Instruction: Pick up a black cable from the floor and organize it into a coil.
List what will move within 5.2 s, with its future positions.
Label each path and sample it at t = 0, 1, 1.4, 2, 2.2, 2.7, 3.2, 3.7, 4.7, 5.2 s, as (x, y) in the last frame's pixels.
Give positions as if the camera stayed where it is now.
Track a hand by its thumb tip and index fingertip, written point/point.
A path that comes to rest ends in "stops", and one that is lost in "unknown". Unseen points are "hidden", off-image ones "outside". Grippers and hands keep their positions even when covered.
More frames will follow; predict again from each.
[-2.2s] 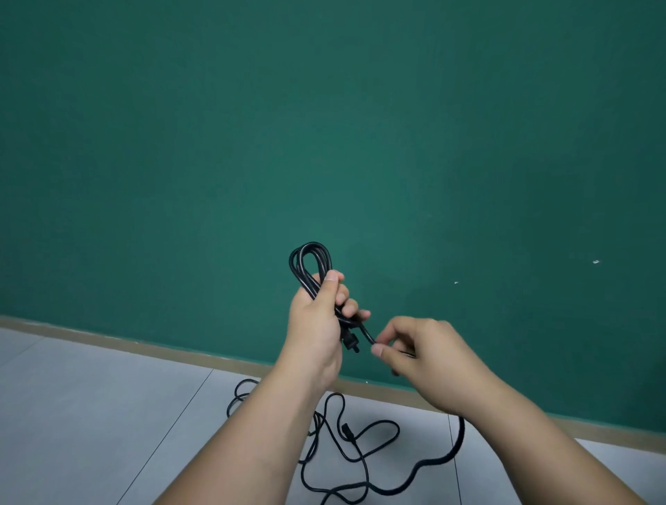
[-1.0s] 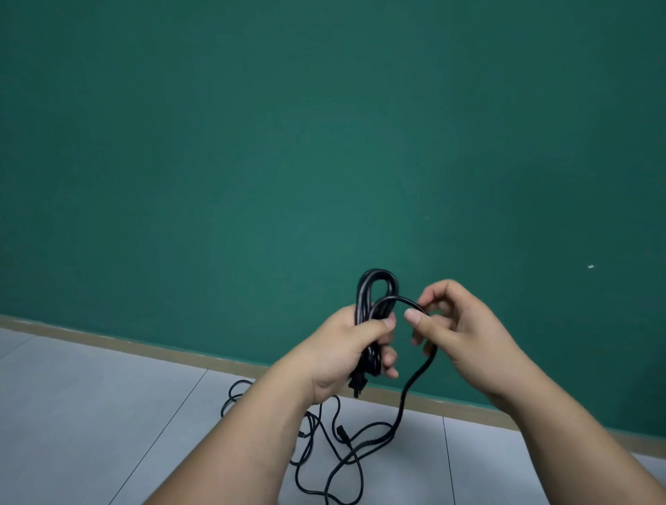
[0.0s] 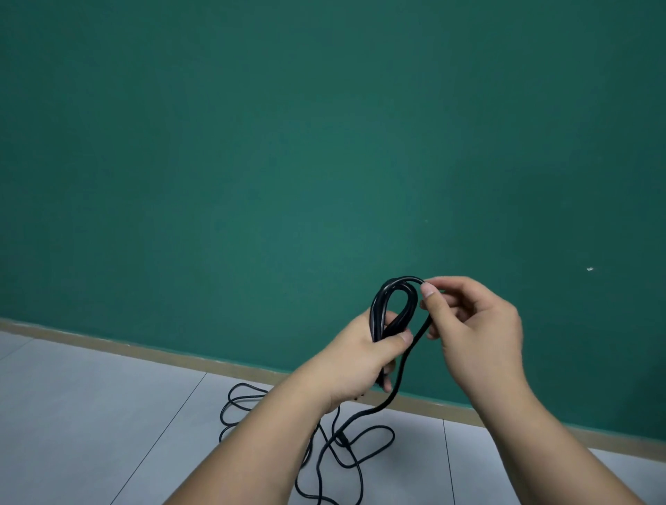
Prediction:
black power cable: (387, 318) (390, 312) (383, 314) (409, 342) (410, 341) (420, 347) (417, 349) (340, 289) (283, 281) (357, 294)
left hand: (411, 334)/(402, 342) (398, 334)/(404, 338) (398, 321)/(394, 335) (424, 355)/(422, 347) (425, 355)/(417, 345) (422, 367)/(426, 369) (435, 366)/(428, 369) (361, 293)/(360, 295) (303, 282)/(303, 274) (366, 298)/(367, 308)
right hand: (428, 288)/(427, 289) (429, 294)/(426, 303) (428, 294)/(426, 302) (403, 308)/(411, 324) (407, 304)/(424, 332) (412, 307)/(424, 331) (426, 293)/(434, 324) (394, 333)/(387, 373) (372, 378)/(372, 388) (391, 320)/(390, 312)

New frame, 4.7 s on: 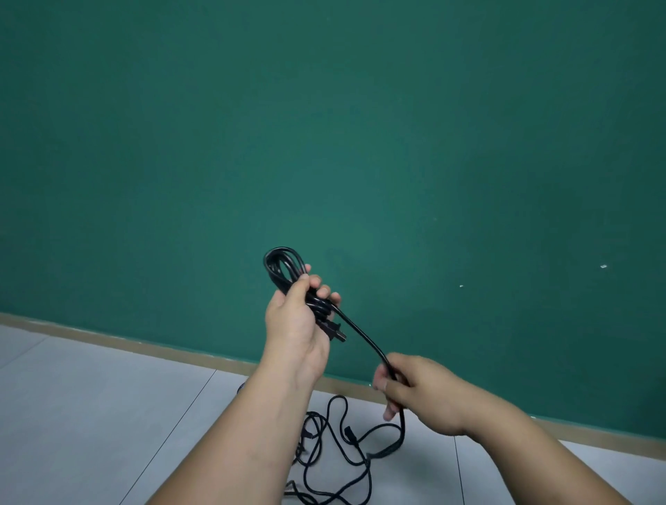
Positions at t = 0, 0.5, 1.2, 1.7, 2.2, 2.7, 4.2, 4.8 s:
black power cable: (291, 279) (365, 291) (387, 308) (408, 327) (392, 307) (398, 316) (286, 265) (369, 294)
left hand: (311, 280)/(311, 272) (374, 296)/(375, 306) (393, 336)/(392, 326) (422, 354)/(414, 342) (401, 320)/(403, 316) (405, 333)/(414, 329) (305, 268)/(304, 270) (382, 294)/(379, 310)
right hand: (380, 376)/(380, 385) (400, 317)/(398, 310) (438, 306)/(441, 309) (445, 292)/(449, 297) (430, 305)/(420, 293) (424, 309)/(412, 295) (385, 354)/(383, 351) (406, 307)/(401, 299)

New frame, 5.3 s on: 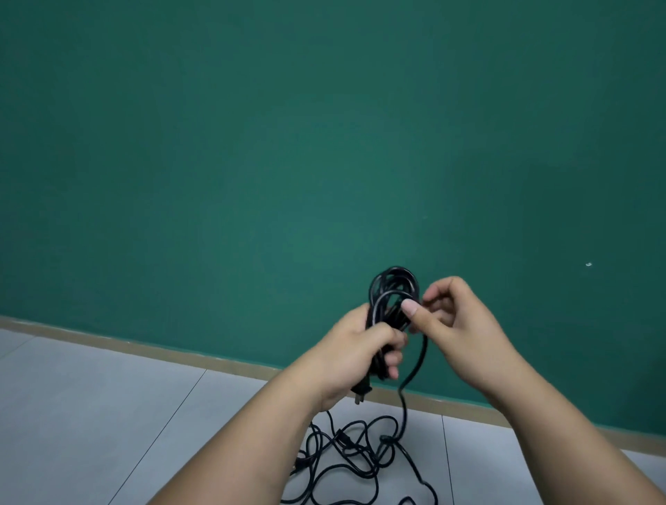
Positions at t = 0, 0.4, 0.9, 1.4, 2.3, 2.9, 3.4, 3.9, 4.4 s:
black power cable: (387, 309) (346, 281) (376, 305) (370, 294) (407, 327) (400, 329) (403, 334) (328, 274) (266, 270)
left hand: (400, 336)/(404, 325) (359, 296)/(352, 294) (387, 316)/(376, 334) (382, 313)/(387, 314) (421, 345)/(411, 334) (412, 345)/(411, 322) (413, 350)/(412, 349) (346, 279)/(352, 276) (285, 262)/(286, 265)
right hand: (402, 308)/(420, 305) (375, 342)/(365, 341) (431, 280)/(425, 289) (402, 301)/(399, 318) (404, 291)/(415, 306) (395, 293)/(422, 305) (414, 289)/(418, 312) (379, 318)/(356, 347) (351, 331)/(336, 337)

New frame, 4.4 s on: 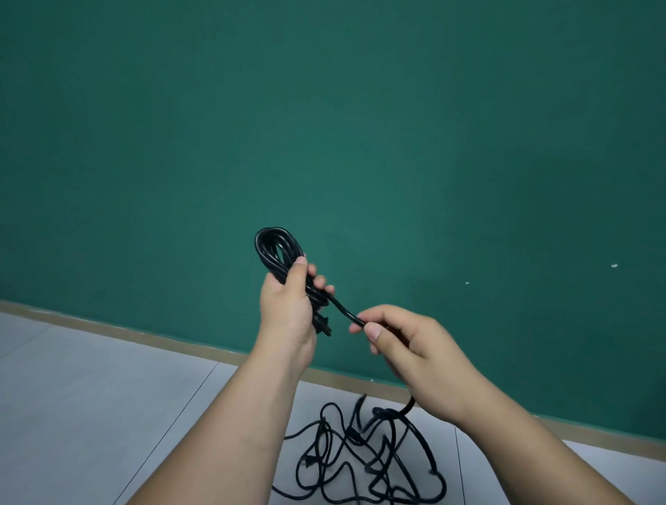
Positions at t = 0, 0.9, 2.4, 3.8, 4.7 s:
black power cable: (285, 264) (294, 269) (407, 330) (371, 289) (360, 278)
left hand: (303, 257)/(304, 260) (312, 259)/(315, 271) (414, 346)/(401, 350) (389, 305)/(386, 305) (373, 295)/(373, 288)
right hand: (372, 328)/(356, 333) (377, 347)/(376, 344) (425, 298)/(428, 295) (388, 341)/(379, 335) (404, 315)/(395, 312)

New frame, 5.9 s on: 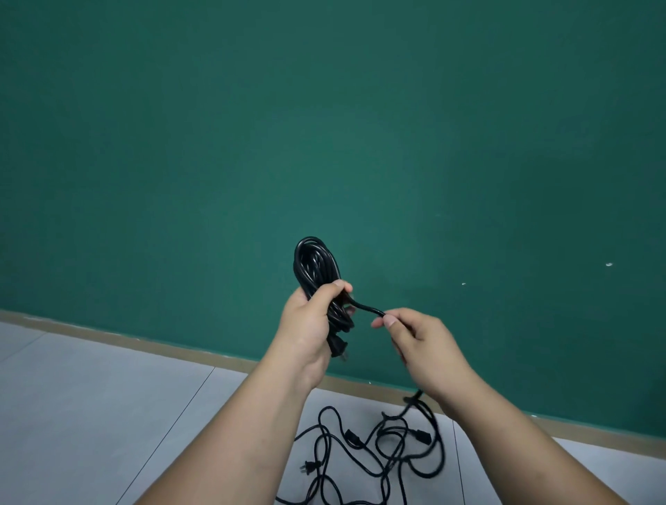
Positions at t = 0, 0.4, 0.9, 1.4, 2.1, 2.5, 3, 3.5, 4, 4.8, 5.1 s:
black power cable: (321, 276) (329, 280) (305, 279) (283, 268) (373, 306) (386, 320) (395, 317) (391, 309) (393, 315) (403, 329) (400, 331)
left hand: (343, 284)/(348, 287) (349, 289)/(351, 287) (333, 276)/(339, 275) (305, 272)/(303, 272) (387, 287)/(392, 318) (401, 352)/(401, 334) (403, 337)/(398, 334) (395, 327)/(391, 329) (406, 327)/(410, 312) (418, 349)/(427, 343) (423, 353)/(428, 349)
right hand: (389, 317)/(375, 327) (372, 342)/(375, 357) (370, 330)/(360, 356) (365, 353)/(372, 364) (386, 320)/(406, 321) (398, 318)/(432, 313) (423, 287)/(424, 286) (432, 288)/(418, 285) (418, 284)/(405, 278) (419, 284)/(415, 301) (422, 281)/(418, 310)

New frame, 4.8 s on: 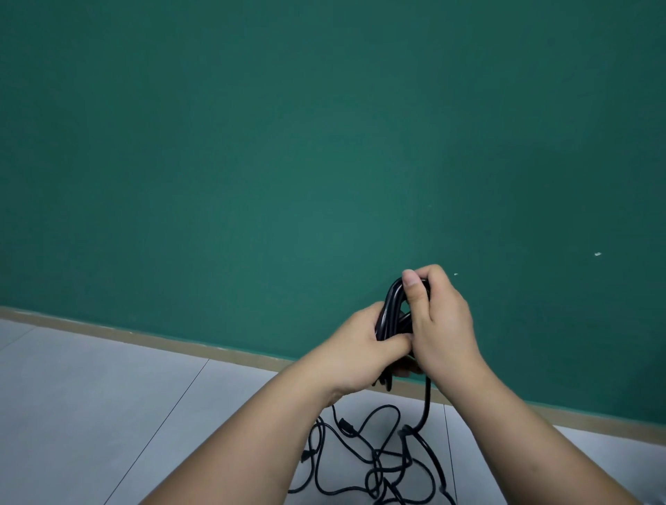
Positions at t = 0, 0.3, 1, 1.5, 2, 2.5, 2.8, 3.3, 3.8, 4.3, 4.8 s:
black power cable: (394, 318) (391, 319) (312, 263) (277, 256) (287, 260) (274, 257) (341, 278) (384, 316) (370, 305) (374, 291) (366, 290)
left hand: (409, 337)/(418, 331) (415, 340)/(419, 337) (336, 266)/(335, 267) (307, 251)/(308, 256) (312, 259)/(314, 254) (296, 262)/(293, 264) (360, 283)/(356, 287) (415, 355)/(396, 347) (380, 325)/(374, 324) (388, 303)/(389, 314) (378, 296)/(390, 300)
right hand: (410, 273)/(406, 289) (413, 269)/(410, 298) (372, 354)/(370, 351) (373, 346)/(383, 357) (365, 318)/(350, 335) (366, 337)/(361, 337) (366, 315)/(361, 313) (379, 327)/(436, 312) (411, 286)/(408, 284) (424, 287)/(409, 290) (390, 305)/(382, 290)

